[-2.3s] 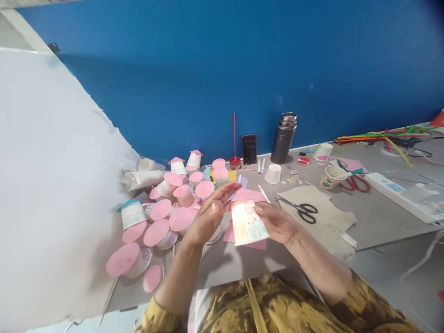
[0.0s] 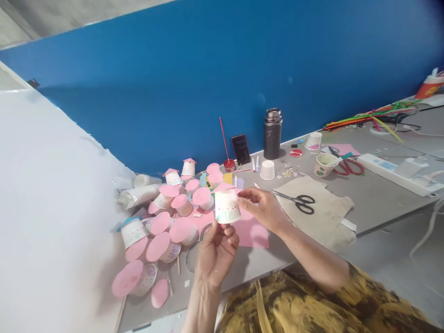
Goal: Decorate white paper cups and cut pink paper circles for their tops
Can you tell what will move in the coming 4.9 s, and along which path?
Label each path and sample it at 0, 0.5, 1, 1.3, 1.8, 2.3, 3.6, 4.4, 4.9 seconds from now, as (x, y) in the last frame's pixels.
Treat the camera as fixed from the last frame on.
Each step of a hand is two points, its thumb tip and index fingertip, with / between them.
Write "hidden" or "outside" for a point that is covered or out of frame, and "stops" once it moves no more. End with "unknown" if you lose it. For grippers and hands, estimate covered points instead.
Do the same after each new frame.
decorated white paper cup with pink cone top: (227, 203) (230, 206) (230, 209) (229, 211) (211, 194) (208, 195) (228, 180) (216, 206) (218, 213)
left hand: (218, 218)/(219, 222) (219, 222)/(221, 226) (221, 222)/(218, 226) (220, 224)/(218, 228) (206, 213)/(203, 214) (207, 214)/(202, 216) (214, 225)/(218, 229) (204, 225)/(210, 225) (210, 229)/(215, 232)
right hand: (236, 199)/(237, 198) (237, 191)/(232, 187) (238, 195)/(231, 188) (235, 198)/(227, 193) (236, 203)/(238, 208) (225, 202)/(230, 214) (236, 191)/(243, 203) (232, 213)/(230, 221) (232, 198)/(221, 193)

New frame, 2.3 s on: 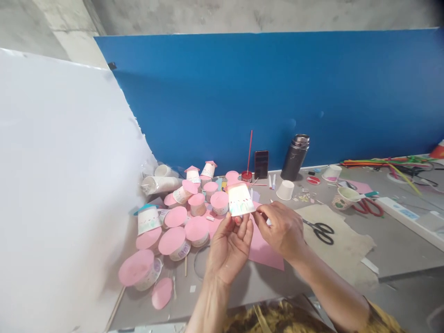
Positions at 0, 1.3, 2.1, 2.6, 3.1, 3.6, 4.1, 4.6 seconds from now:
decorated white paper cup with pink cone top: (240, 198) (259, 188) (246, 210) (248, 217) (248, 218) (247, 218) (254, 224) (256, 228)
left hand: (233, 216)/(231, 217) (243, 229)/(250, 233) (238, 226)/(238, 228) (241, 231)/(242, 236) (242, 233)/(242, 240) (242, 233)/(242, 238) (246, 239)/(247, 246) (246, 241)/(247, 247)
right hand: (258, 209)/(259, 222) (266, 201)/(271, 214) (260, 222)/(258, 229) (266, 206)/(260, 198) (266, 206)/(258, 207) (265, 207)/(257, 206) (268, 202)/(258, 185) (260, 212)/(251, 197)

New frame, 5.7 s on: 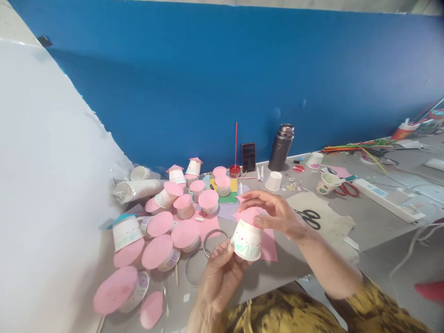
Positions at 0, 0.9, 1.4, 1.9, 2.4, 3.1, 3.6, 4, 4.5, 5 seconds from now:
decorated white paper cup with pink cone top: (249, 234) (244, 229) (243, 233) (233, 212) (233, 210) (239, 221) (241, 242) (245, 242) (244, 240) (244, 228)
left hand: (235, 246)/(233, 245) (230, 242)/(228, 241) (230, 245)/(228, 246) (230, 227)/(229, 235) (230, 227)/(231, 234) (215, 236)/(213, 242) (230, 251)/(226, 224) (234, 249)/(228, 224) (232, 248)/(225, 218) (228, 238)/(219, 209)
right hand: (252, 221)/(241, 198) (253, 204)/(241, 193) (247, 216)/(239, 201) (251, 217)/(249, 220) (252, 223)/(250, 227) (255, 228)/(260, 235) (255, 235)/(264, 243) (257, 234)/(265, 240) (258, 233)/(266, 238) (260, 224)/(263, 227)

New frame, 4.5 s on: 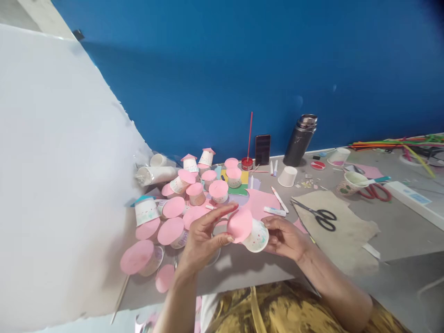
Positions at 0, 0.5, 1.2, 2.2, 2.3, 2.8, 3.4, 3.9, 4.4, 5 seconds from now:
decorated white paper cup with pink cone top: (249, 230) (251, 220) (244, 199) (237, 204) (241, 206) (252, 218) (260, 201) (256, 195) (260, 198) (258, 198)
left hand: (236, 236)/(232, 208) (233, 226)/(227, 199) (236, 211)/(228, 200) (236, 219)/(235, 226) (239, 222)/(238, 229) (244, 229)/(245, 232) (252, 208)/(249, 214) (250, 199)/(252, 199) (252, 201)/(253, 201) (248, 203)/(248, 196)
right hand: (264, 226)/(272, 232) (267, 218)/(270, 221) (253, 210)/(251, 219) (256, 207)/(257, 207) (264, 200)/(263, 192) (258, 207)/(253, 197) (270, 190)/(256, 182) (264, 180)/(255, 182) (268, 188)/(256, 181) (268, 180)/(257, 181)

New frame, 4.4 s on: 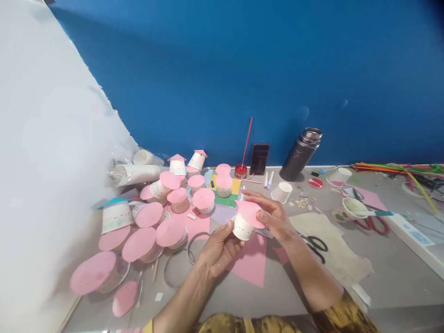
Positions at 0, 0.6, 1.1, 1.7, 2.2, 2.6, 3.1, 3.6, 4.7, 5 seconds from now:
left hand: (237, 220)/(239, 221) (233, 222)/(234, 213) (226, 215)/(234, 213) (228, 222)/(230, 212) (231, 220)/(235, 212) (231, 224)/(234, 212) (226, 225)/(230, 213) (224, 223)/(229, 213) (224, 220)/(231, 210) (227, 220)/(231, 208)
right hand: (255, 213)/(245, 200) (257, 201)/(246, 198) (252, 203)/(242, 201) (252, 203)/(240, 200) (251, 204)/(241, 201) (258, 201)/(244, 199) (252, 205)/(241, 201) (252, 205)/(242, 200) (255, 213)/(241, 202) (251, 209)/(241, 202)

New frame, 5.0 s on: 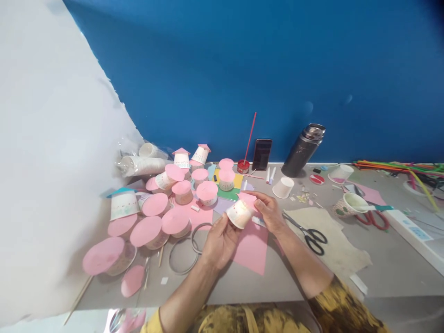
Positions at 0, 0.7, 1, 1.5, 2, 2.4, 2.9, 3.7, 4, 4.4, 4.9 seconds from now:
left hand: (230, 210)/(233, 199) (230, 212)/(232, 200) (232, 213)/(235, 200) (225, 216)/(227, 208) (228, 216)/(229, 208) (232, 215)/(230, 211) (226, 209)/(226, 206) (240, 226)/(238, 217) (236, 220)/(235, 213) (228, 210)/(227, 208) (230, 211)/(229, 203)
right hand: (254, 200)/(243, 194) (254, 198)/(244, 193) (253, 202)/(245, 196) (269, 188)/(260, 188) (259, 203)/(250, 194) (254, 199)/(246, 192) (262, 193)/(258, 192) (255, 203)/(249, 195) (255, 202)/(250, 192) (259, 194)/(254, 188) (250, 205)/(247, 192)

